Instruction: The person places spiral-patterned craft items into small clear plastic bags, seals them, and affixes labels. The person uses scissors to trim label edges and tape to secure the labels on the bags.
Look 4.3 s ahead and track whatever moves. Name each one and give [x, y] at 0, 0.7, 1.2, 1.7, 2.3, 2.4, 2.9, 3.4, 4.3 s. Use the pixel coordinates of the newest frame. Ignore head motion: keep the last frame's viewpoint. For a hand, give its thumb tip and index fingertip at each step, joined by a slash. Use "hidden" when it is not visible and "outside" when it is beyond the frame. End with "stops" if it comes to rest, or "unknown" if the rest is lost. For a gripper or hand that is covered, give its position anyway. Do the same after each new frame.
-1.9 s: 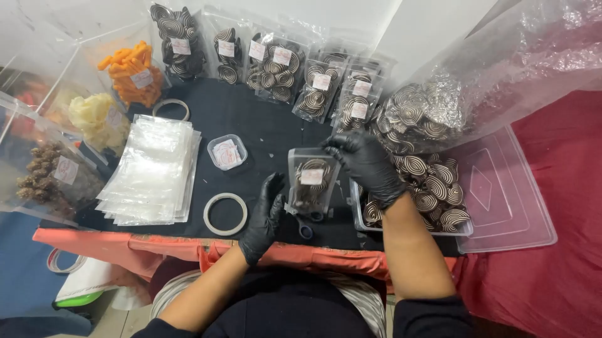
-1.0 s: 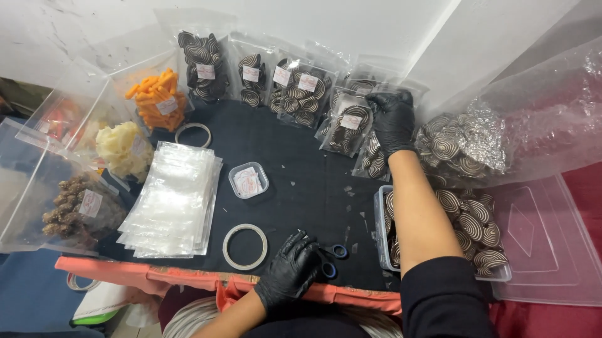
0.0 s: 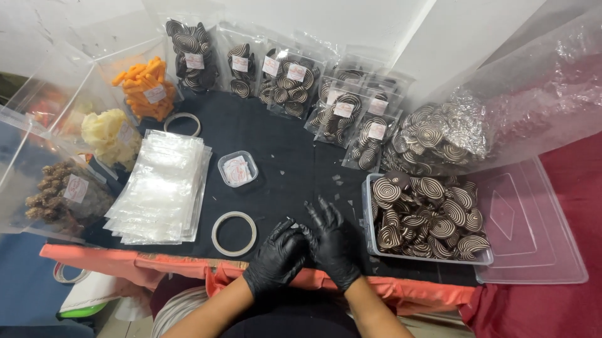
small clear zip bag: hidden hidden [173, 177] [169, 178] [154, 176] [155, 175] [156, 174] [287, 185] [313, 202]
left hand: [303, 254]/[307, 239] [254, 220]/[244, 197] [190, 196]/[141, 175] [181, 194]/[152, 180] [172, 202]/[160, 208] [178, 202]/[156, 185] [175, 203]/[159, 186] [285, 209]/[294, 188] [307, 204]/[306, 197]
right hand: [305, 229]/[307, 205] [307, 225]/[305, 212] [312, 226]/[310, 215] [314, 227]/[312, 216] [316, 226]/[313, 217] [316, 227]/[314, 217] [314, 227]/[313, 217] [347, 206]/[342, 192] [329, 219]/[327, 210]

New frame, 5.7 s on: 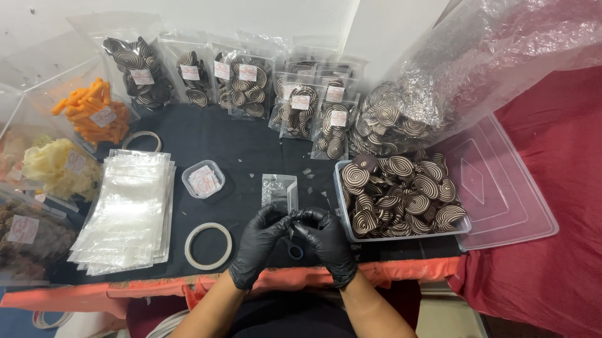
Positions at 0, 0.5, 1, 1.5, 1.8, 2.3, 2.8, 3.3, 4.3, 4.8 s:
left hand: [292, 217]/[287, 210] [294, 220]/[288, 214] [294, 220]/[288, 216] [295, 220]/[288, 218] [292, 223]/[289, 213] [297, 221]/[294, 217] [299, 229]/[288, 217] [296, 229]/[300, 183] [291, 226]/[288, 185] [298, 211]/[290, 189]
right hand: [291, 223]/[293, 214] [296, 220]/[297, 215] [290, 224]/[290, 220] [291, 226]/[293, 219] [293, 224]/[293, 221] [295, 234]/[295, 213] [318, 217]/[312, 199] [305, 225]/[307, 216] [357, 200]/[356, 191] [387, 200]/[388, 195]

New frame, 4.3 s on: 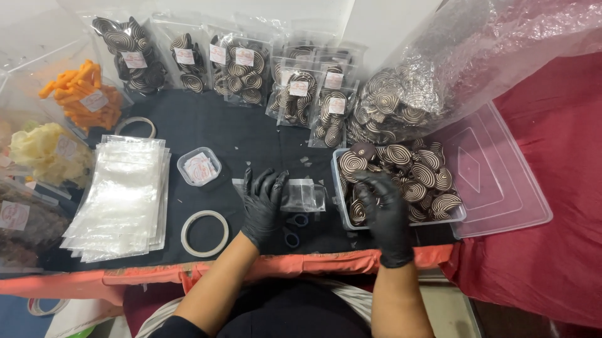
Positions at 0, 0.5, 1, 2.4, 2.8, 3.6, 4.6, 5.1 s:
brown spiral-patterned disc: hidden [379, 182] [292, 199] stops
brown spiral-patterned disc: hidden hidden hidden hidden hidden hidden [404, 204] [386, 192]
left hand: [288, 213]/[285, 172] [295, 198]/[287, 175] [297, 211]/[286, 175] [293, 211]/[288, 174] [292, 213]/[287, 174] [296, 210]/[288, 174] stops
right hand: [355, 186]/[354, 177] [384, 186]/[386, 182] [328, 198]/[327, 193] [378, 186]/[384, 171] [388, 183]/[391, 178] [369, 180]/[373, 168] [396, 208]/[403, 195] [397, 195]/[403, 187]

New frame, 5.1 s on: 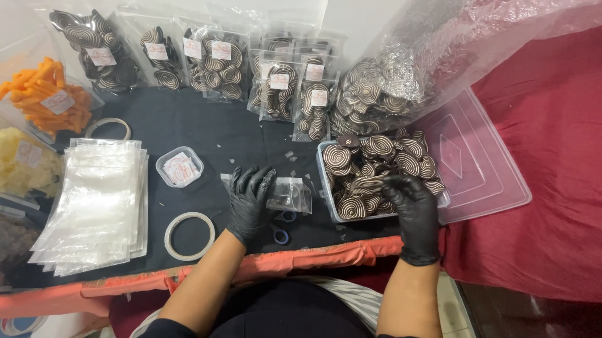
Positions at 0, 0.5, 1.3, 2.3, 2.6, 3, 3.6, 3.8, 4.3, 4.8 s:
small clear zip bag: [269, 192] [269, 194] [291, 189] [287, 187] [288, 186] [287, 183] [287, 189] [287, 189] [304, 186] [296, 186]
brown spiral-patterned disc: [373, 182] [285, 205] [288, 187] [280, 185] [279, 181] [276, 179] [280, 190] [279, 187] [293, 191] [281, 186]
left hand: [287, 204]/[276, 170] [285, 210]/[277, 176] [277, 187]/[269, 174] [273, 186]/[267, 170] [275, 186]/[269, 171] [270, 185]/[267, 172] [273, 191]/[270, 176] [272, 191]/[267, 176] [287, 195]/[292, 182] [276, 192]/[277, 174]
right hand: [384, 185]/[390, 176] [305, 207]/[300, 201] [315, 203]/[326, 197] [296, 197]/[306, 181] [291, 199]/[312, 177] [293, 193]/[315, 160] [285, 206]/[287, 191] [286, 199]/[285, 188] [314, 185]/[314, 175] [303, 194]/[300, 190]

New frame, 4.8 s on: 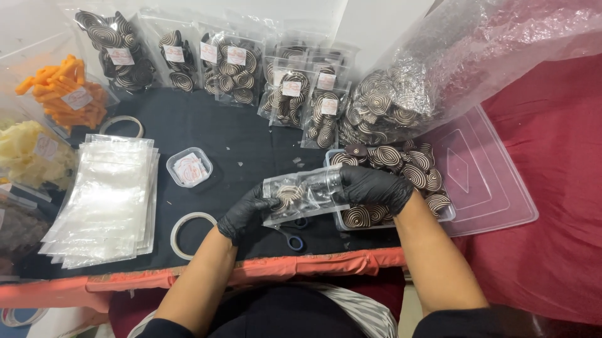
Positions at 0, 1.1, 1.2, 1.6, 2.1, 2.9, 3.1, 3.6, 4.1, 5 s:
small clear zip bag: [305, 194] [297, 180] [296, 181] [299, 185] [301, 190] [303, 199] [302, 198] [300, 202] [301, 204] [294, 196]
brown spiral-patterned disc: hidden [272, 191] [272, 191] [276, 197] [277, 199] [277, 205] [276, 203] [273, 207] [274, 209] [268, 203]
brown spiral-patterned disc: [290, 194] [278, 184] [277, 184] [280, 187] [283, 191] [284, 195] [283, 192] [283, 197] [285, 199] [279, 193]
brown spiral-patterned disc: hidden [393, 187] [392, 186] [370, 180] [338, 186] [313, 205] [308, 206] [308, 209] [302, 212] [297, 204]
left hand: [283, 199]/[285, 181] [279, 187]/[277, 176] [277, 187]/[275, 177] [279, 193]/[278, 181] [280, 195]/[279, 183] [289, 199]/[285, 186] [282, 191]/[277, 180] [282, 192]/[283, 196] [282, 191]/[289, 195] [265, 187]/[265, 191]
right hand: [313, 203]/[310, 199] [376, 220]/[377, 204] [378, 210]/[381, 199] [378, 190]/[383, 179] [348, 207]/[343, 190] [343, 207]/[335, 196] [338, 213]/[332, 203] [335, 209]/[329, 206] [339, 214]/[333, 205] [424, 186]/[429, 167]

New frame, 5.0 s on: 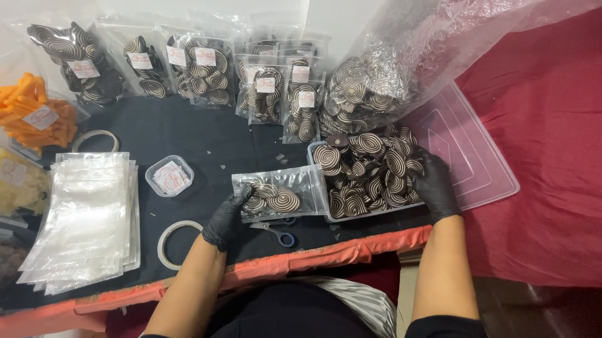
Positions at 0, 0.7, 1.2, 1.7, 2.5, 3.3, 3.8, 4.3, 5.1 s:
small clear zip bag: [279, 193] [278, 193] [279, 196] [280, 198] [285, 204] [286, 222] [271, 192] [274, 196] [275, 197]
brown spiral-patterned disc: [254, 204] [253, 204] [253, 206] [254, 208] [258, 215] [264, 250] [267, 225] stops
brown spiral-patterned disc: [264, 192] [263, 190] [264, 194] [264, 195] [268, 200] [280, 238] [275, 204] stops
brown spiral-patterned disc: [283, 201] [283, 200] [283, 204] [282, 207] [279, 215] [284, 223] [267, 186] [271, 189] [272, 191]
brown spiral-patterned disc: [415, 167] [353, 175] [321, 188] [308, 192] [295, 198] [287, 217] [269, 181] [272, 184] [273, 185]
brown spiral-patterned disc: hidden hidden hidden hidden [390, 180] [390, 180] [390, 180] [393, 172] [377, 163]
left hand: [248, 188]/[250, 192] [253, 185]/[255, 189] [259, 185]/[264, 190] [260, 189]/[265, 192] [264, 195]/[269, 199] [281, 250]/[285, 230] [280, 211]/[268, 202] [276, 215]/[273, 200] [281, 219]/[279, 200]
right hand: [407, 170]/[410, 151] [346, 173]/[354, 163] [331, 185]/[336, 169] [317, 187]/[327, 176] [306, 195]/[310, 190] [303, 207]/[303, 204] [397, 176]/[397, 166] [386, 170]/[385, 158] [388, 162]/[392, 144]

